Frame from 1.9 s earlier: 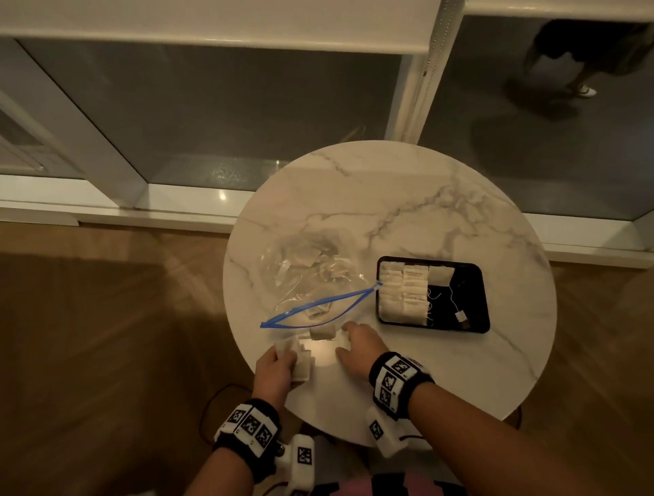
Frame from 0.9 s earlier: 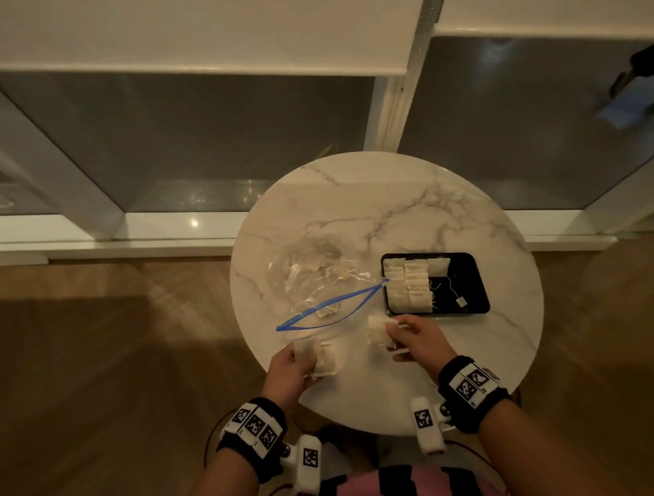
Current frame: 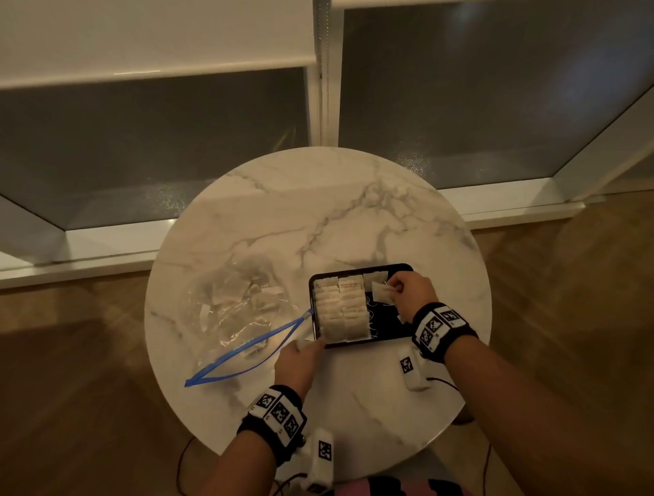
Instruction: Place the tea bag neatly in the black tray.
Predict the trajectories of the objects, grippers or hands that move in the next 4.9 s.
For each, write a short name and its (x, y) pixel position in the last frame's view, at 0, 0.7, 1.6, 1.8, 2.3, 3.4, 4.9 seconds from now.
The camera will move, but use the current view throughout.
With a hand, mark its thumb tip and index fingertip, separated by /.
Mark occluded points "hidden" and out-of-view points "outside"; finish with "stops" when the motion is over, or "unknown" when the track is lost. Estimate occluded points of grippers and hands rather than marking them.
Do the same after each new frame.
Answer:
white tea bag: hidden hidden (315, 360) (329, 359) (358, 325) (367, 309) (372, 300)
white tea bag: (305, 345) (306, 338) (307, 353) (312, 341) (327, 317) (335, 306) (313, 334)
left hand: (322, 336)/(317, 347) (324, 339)/(318, 346) (309, 348)/(313, 358) (324, 351)/(330, 354) (338, 330)/(345, 316) (351, 312)/(358, 308) (320, 331)/(321, 344)
right hand: (395, 293)/(387, 291) (394, 284)/(384, 284) (405, 286)/(405, 277) (386, 316)/(384, 311) (365, 335)/(368, 330) (371, 310)/(367, 311) (388, 289)/(384, 293)

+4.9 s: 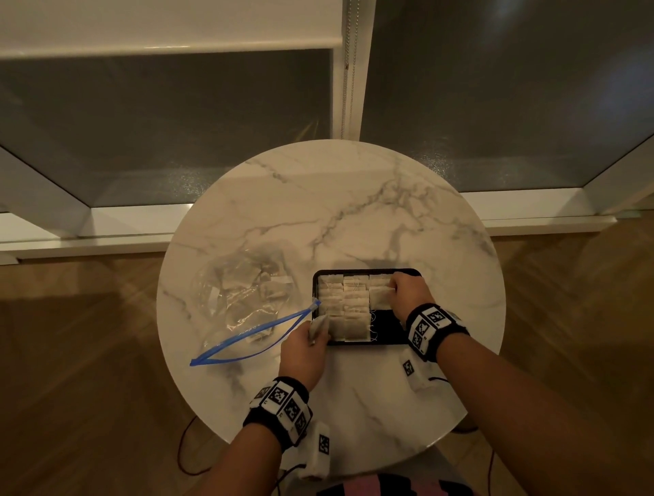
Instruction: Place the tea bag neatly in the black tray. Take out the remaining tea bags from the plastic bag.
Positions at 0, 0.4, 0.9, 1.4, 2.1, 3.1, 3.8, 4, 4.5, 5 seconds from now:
white tea bag: (319, 326) (328, 320) (361, 309) (388, 296) hidden (382, 304) stops
left hand: (326, 324)/(326, 337) (335, 318)/(338, 323) (365, 312)/(364, 312) (343, 316)/(344, 315) (327, 334)/(325, 319) (328, 336)/(327, 316) (327, 336)/(326, 317) (326, 336)/(325, 324) (233, 348)/(213, 311) (202, 346)/(201, 313)
right hand: (399, 288)/(394, 291) (399, 285)/(399, 282) (381, 314)/(381, 312) (404, 290)/(402, 293) (386, 289)/(384, 297) (390, 314)/(399, 312) (387, 309)/(397, 313) (387, 298)/(392, 302) (277, 352)/(263, 343) (255, 358)/(258, 351)

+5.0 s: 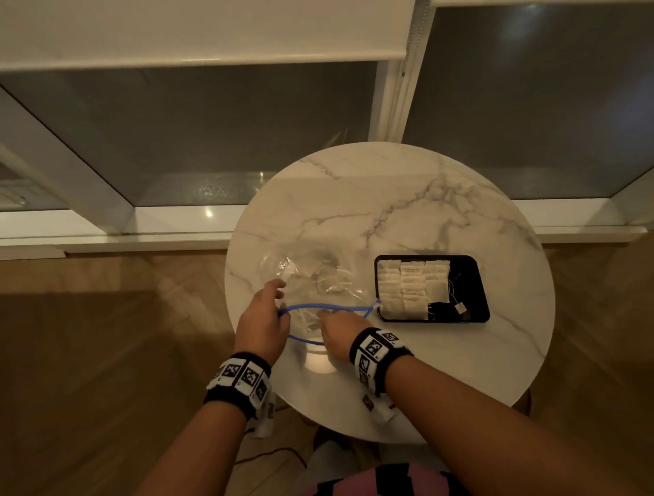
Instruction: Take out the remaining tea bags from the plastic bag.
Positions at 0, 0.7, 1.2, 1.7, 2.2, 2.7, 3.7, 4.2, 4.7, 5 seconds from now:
clear plastic bag with blue zipper: (319, 286) (310, 298) (302, 290) (307, 275) stops
bunch of white tea bags: hidden hidden hidden (318, 315) (371, 319) (449, 301) (429, 294) (387, 299) (382, 308) (382, 310)
white tea bag: hidden hidden hidden hidden hidden hidden (462, 268) (448, 288) (440, 295) (439, 297)
folded white tea bag: hidden hidden hidden (305, 306) (349, 298) (384, 312) hidden hidden hidden hidden
left hand: (283, 313)/(283, 284) (289, 337)/(283, 304) (275, 323)/(269, 320) (274, 304)/(272, 298) (340, 299)/(349, 305) (381, 291)/(385, 294) (421, 283)/(428, 291) (383, 295)/(387, 304) (377, 299)/(384, 306) (377, 300)/(383, 308)
right hand: (325, 329)/(325, 325) (301, 335)/(302, 335) (299, 321)/(300, 331) (315, 327)/(316, 325) (361, 322)/(353, 315) (441, 296)/(430, 295) (467, 266)/(456, 264) (463, 280)/(453, 278) (448, 286)/(445, 286) (444, 288)/(442, 289)

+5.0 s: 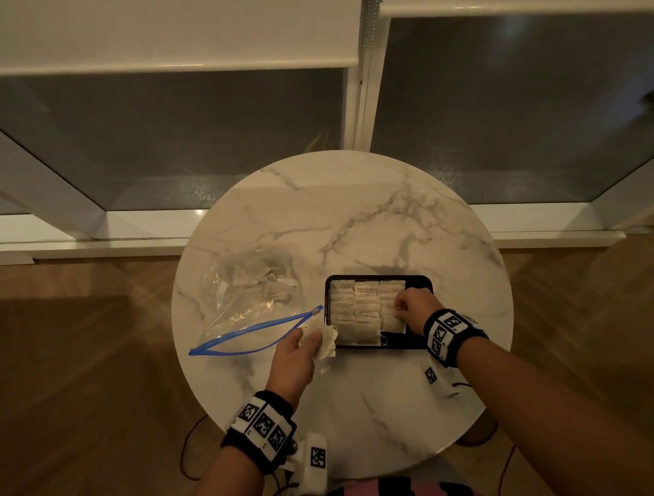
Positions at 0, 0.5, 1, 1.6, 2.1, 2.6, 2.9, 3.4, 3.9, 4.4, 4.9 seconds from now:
bunch of white tea bags: (323, 340) (327, 341) (339, 334) (338, 338) (327, 346) (328, 345) (329, 343) (330, 344) (335, 337) (352, 325) (345, 318)
left hand: (317, 330)/(325, 337) (321, 331)/(331, 338) (335, 325)/(343, 336) (335, 331)/(340, 343) (322, 337)/(329, 346) (323, 336)/(330, 346) (323, 334)/(330, 345) (324, 334)/(332, 344) (330, 331)/(338, 341) (351, 321)/(350, 320) (346, 314)/(339, 318)
right hand: (397, 310)/(396, 311) (396, 307)/(395, 308) (400, 291)/(400, 288) (393, 324)/(404, 300) (405, 319)/(405, 296) (391, 324)/(403, 297) (392, 323)/(404, 300) (391, 320)/(403, 307) (400, 309)/(405, 301) (362, 326)/(364, 317) (356, 319)/(359, 312)

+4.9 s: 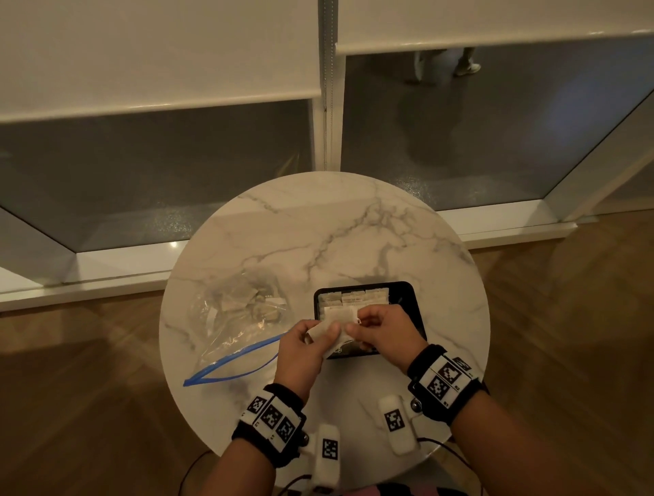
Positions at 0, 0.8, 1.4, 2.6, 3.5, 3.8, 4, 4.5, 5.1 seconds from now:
bunch of white tea bags: (335, 327) (338, 328) (322, 350) (326, 347) (360, 322) (374, 307) (384, 323) (384, 333) (382, 335)
white tea bag: hidden (341, 316) (395, 326) (383, 330) (383, 330) (383, 330) hidden hidden hidden
left hand: (335, 323)/(330, 328) (333, 324)/(338, 324) (319, 337)/(323, 342) (328, 333)/(329, 333) (350, 319)/(349, 324) (333, 324)/(333, 329) (325, 341)/(322, 344) (326, 349)/(320, 350) (326, 347)/(320, 348)
right hand: (346, 326)/(347, 320) (349, 315)/(343, 313) (403, 318)/(404, 326) (392, 309)/(388, 301) (370, 322)/(372, 320) (384, 308)/(382, 308) (393, 311)/(392, 311) (399, 326)/(392, 330) (390, 325)/(388, 328)

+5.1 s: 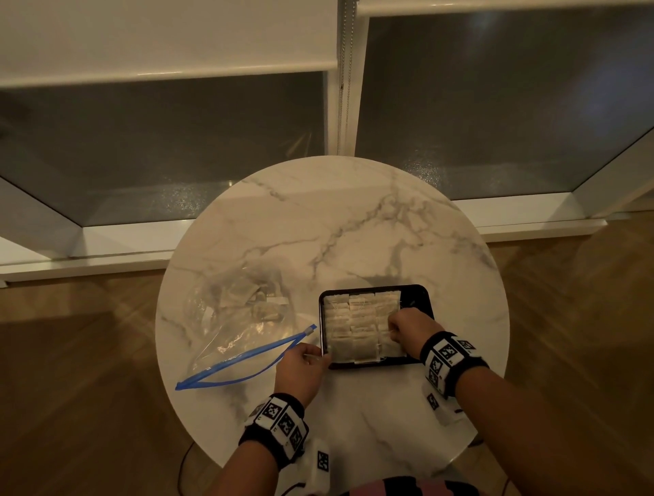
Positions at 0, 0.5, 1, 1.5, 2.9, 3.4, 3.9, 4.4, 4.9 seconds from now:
clear plastic bag with blue zipper: (239, 324) (239, 324) (239, 324) (244, 321) (242, 309) (223, 316) (228, 319) (225, 310) (228, 326)
handful of white tea bags: hidden hidden hidden hidden hidden hidden hidden (218, 320) (269, 360)
left hand: (329, 355)/(322, 356) (298, 345)/(311, 364) (275, 343)/(306, 344) (220, 376)/(187, 340) (211, 358)/(216, 340) (208, 362)/(212, 346) (196, 368)/(197, 354) (205, 363)/(206, 344) (209, 378)/(209, 368)
right hand: (399, 333)/(397, 337) (394, 311)/(394, 316) (325, 346)/(322, 346) (254, 384)/(237, 374) (252, 282)/(268, 278) (225, 324)/(229, 305) (225, 312)/(235, 295) (230, 317)/(225, 333) (269, 360)/(270, 365)

